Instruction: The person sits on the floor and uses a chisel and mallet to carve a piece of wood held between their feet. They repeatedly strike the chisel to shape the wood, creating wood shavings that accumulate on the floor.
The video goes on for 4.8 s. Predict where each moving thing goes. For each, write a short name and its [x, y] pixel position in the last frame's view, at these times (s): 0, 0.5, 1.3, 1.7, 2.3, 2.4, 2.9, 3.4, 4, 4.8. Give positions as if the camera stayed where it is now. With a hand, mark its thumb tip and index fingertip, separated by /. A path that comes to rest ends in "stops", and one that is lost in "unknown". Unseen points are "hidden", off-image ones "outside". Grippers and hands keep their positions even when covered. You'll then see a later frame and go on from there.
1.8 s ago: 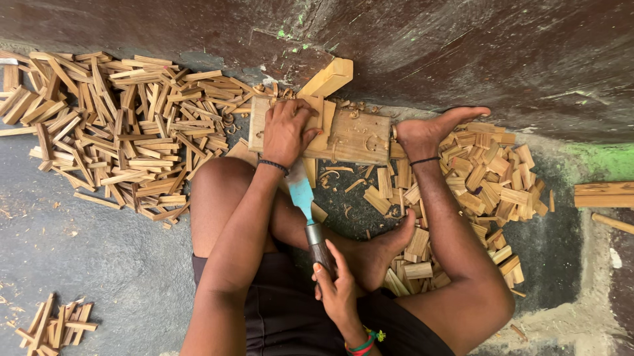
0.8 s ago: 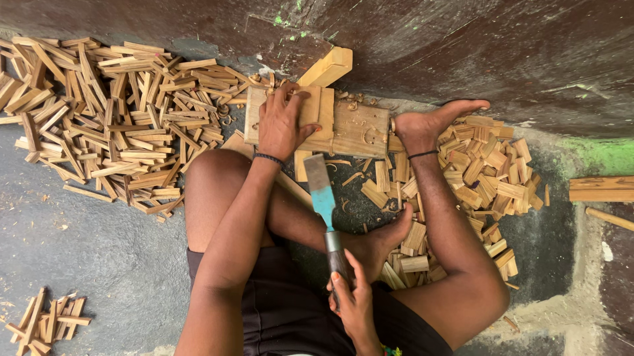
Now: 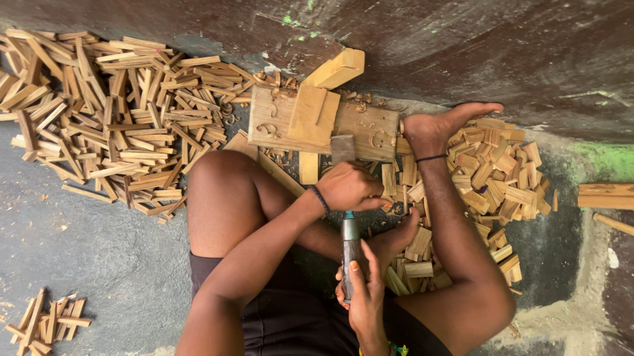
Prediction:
wide chisel with turquoise blade and dark handle: [349, 215] [347, 218] [378, 219] [350, 215] [336, 207] [336, 207] [336, 205] [334, 200] [335, 170] [354, 196]
left hand: [387, 205]/[369, 196] [351, 171]/[338, 163] [348, 166]/[339, 162] [379, 213]/[369, 193] [366, 197]/[356, 190] [366, 196]/[354, 190] [368, 188]/[358, 185] [366, 187]/[348, 181] [363, 162]/[346, 161] [391, 190]/[375, 182]
right hand: [354, 262]/[358, 240] [353, 266]/[357, 244] [378, 265]/[382, 248] [355, 259]/[360, 238] [347, 253]/[347, 234] [346, 253]/[346, 233] [342, 252]/[344, 234] [336, 245]/[338, 229] [337, 217]/[341, 204] [359, 243]/[358, 224]

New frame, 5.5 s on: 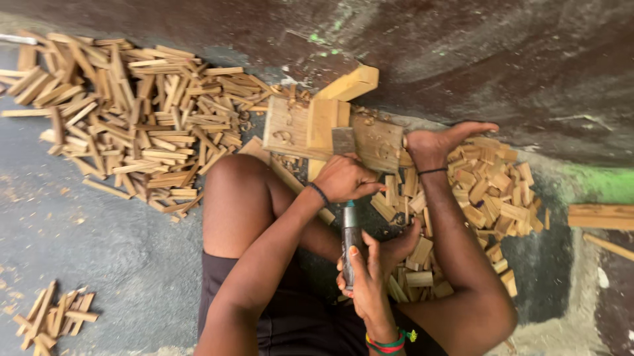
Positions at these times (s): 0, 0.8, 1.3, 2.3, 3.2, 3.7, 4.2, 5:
wide chisel with turquoise blade and dark handle: [349, 205] [341, 179] [338, 175] [368, 204] [368, 209] [366, 210] stops
left hand: [383, 190]/[364, 187] [377, 164]/[358, 159] [359, 156]/[351, 141] [332, 137]/[326, 117] [333, 134]/[322, 119] [344, 128]/[323, 118] [333, 119]/[321, 122] [318, 144]/[308, 122]
right hand: [353, 248]/[356, 233] [336, 218]/[340, 206] [340, 209]/[338, 197] [374, 244]/[368, 232] [372, 246]/[368, 232] [368, 245]/[366, 232] [363, 245]/[365, 232] [362, 245]/[364, 232]

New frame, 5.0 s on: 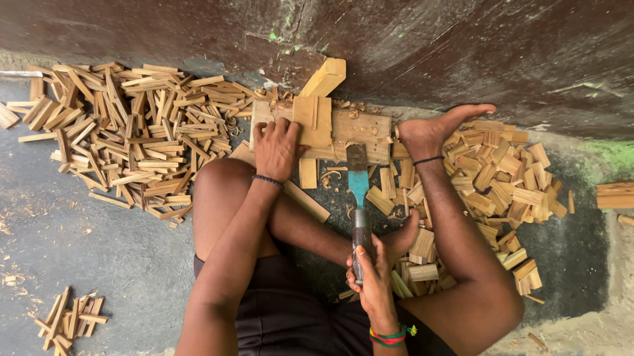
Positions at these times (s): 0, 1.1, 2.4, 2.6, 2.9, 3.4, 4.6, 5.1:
wide chisel with turquoise blade and dark handle: [361, 209] [337, 211] [328, 208] [327, 199] [323, 177] [321, 171] [332, 204] [338, 208]
left hand: [308, 147]/[295, 126] [370, 202]/[353, 194] [357, 192]/[336, 189] [358, 185]/[338, 183] [355, 171]/[340, 168] [355, 154]/[343, 150] [364, 192]/[350, 187] [369, 198]/[352, 193]
right hand: [361, 247]/[365, 233] [349, 252]/[345, 238] [330, 252]/[332, 238] [326, 243]/[328, 230] [318, 218]/[322, 210] [319, 207]/[319, 200] [336, 256]/[351, 225] [346, 256]/[356, 228]

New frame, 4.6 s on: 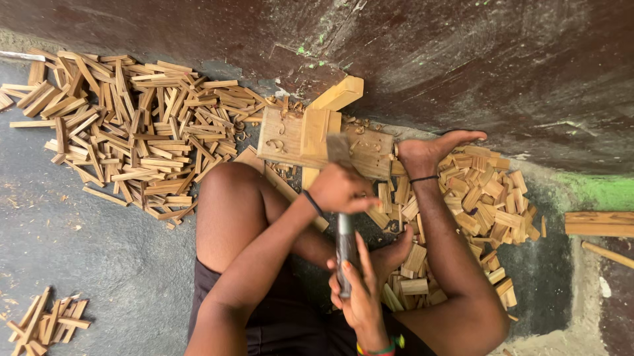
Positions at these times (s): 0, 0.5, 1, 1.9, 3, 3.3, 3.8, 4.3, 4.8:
wide chisel with turquoise blade and dark handle: [344, 212] [348, 215] [345, 213] [337, 201] [329, 196] [328, 187] [328, 180] [388, 183] [376, 212]
left hand: [378, 202]/[363, 196] [380, 208]/[362, 202] [377, 200]/[357, 197] [371, 186]/[351, 184] [365, 183]/[349, 179] [367, 167]/[350, 166] [326, 163]/[320, 145] [322, 163]/[311, 128] [321, 162]/[316, 135]
right hand: [346, 262]/[358, 232] [355, 263]/[362, 236] [360, 255]/[360, 232] [340, 246]/[349, 222] [328, 235]/[337, 210] [323, 223]/[335, 202] [330, 215]/[337, 193] [386, 226]/[390, 206] [374, 249]/[381, 230]

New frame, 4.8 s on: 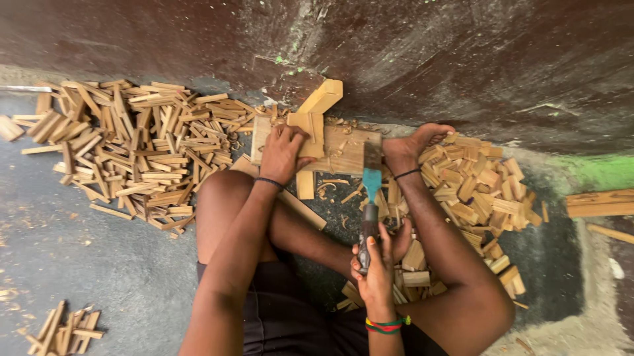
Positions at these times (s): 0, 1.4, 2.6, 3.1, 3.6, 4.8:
wide chisel with turquoise blade and dark handle: [371, 203] [344, 200] [324, 188] [322, 187] [322, 182] [369, 183]
left hand: [314, 161]/[306, 135] [364, 192]/[359, 170] [345, 170]/[335, 167] [344, 168]/[337, 166] [342, 161]/[336, 160] [313, 154]/[307, 126]
right hand: [372, 238]/[378, 221] [350, 241]/[358, 221] [330, 225]/[336, 207] [328, 223]/[334, 205] [324, 221]/[331, 201] [363, 222]/[372, 204]

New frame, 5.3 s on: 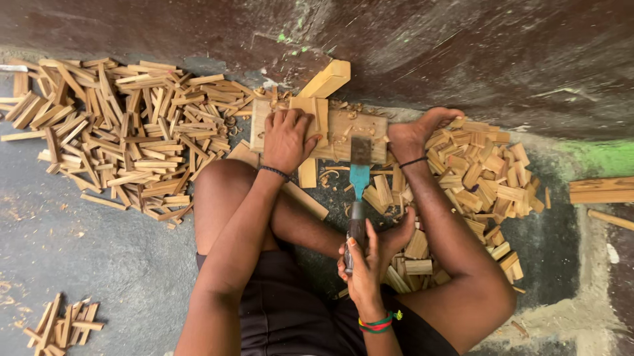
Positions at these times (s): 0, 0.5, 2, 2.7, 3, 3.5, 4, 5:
wide chisel with turquoise blade and dark handle: [358, 202] [355, 205] [338, 207] [334, 205] [340, 203] [327, 207] [331, 183] [355, 199]
left hand: [318, 137]/[310, 115] [317, 133]/[309, 116] [365, 194]/[352, 187] [363, 190]/[346, 185] [368, 188]/[354, 185] [360, 189]/[337, 185] [364, 167]/[341, 162] [391, 191]/[376, 184]
right hand: [351, 240]/[365, 220] [347, 247]/[362, 224] [352, 250]/[354, 227] [339, 248]/[348, 226] [350, 245]/[356, 223] [328, 250]/[338, 226] [330, 222]/[340, 200] [366, 238]/[367, 214]

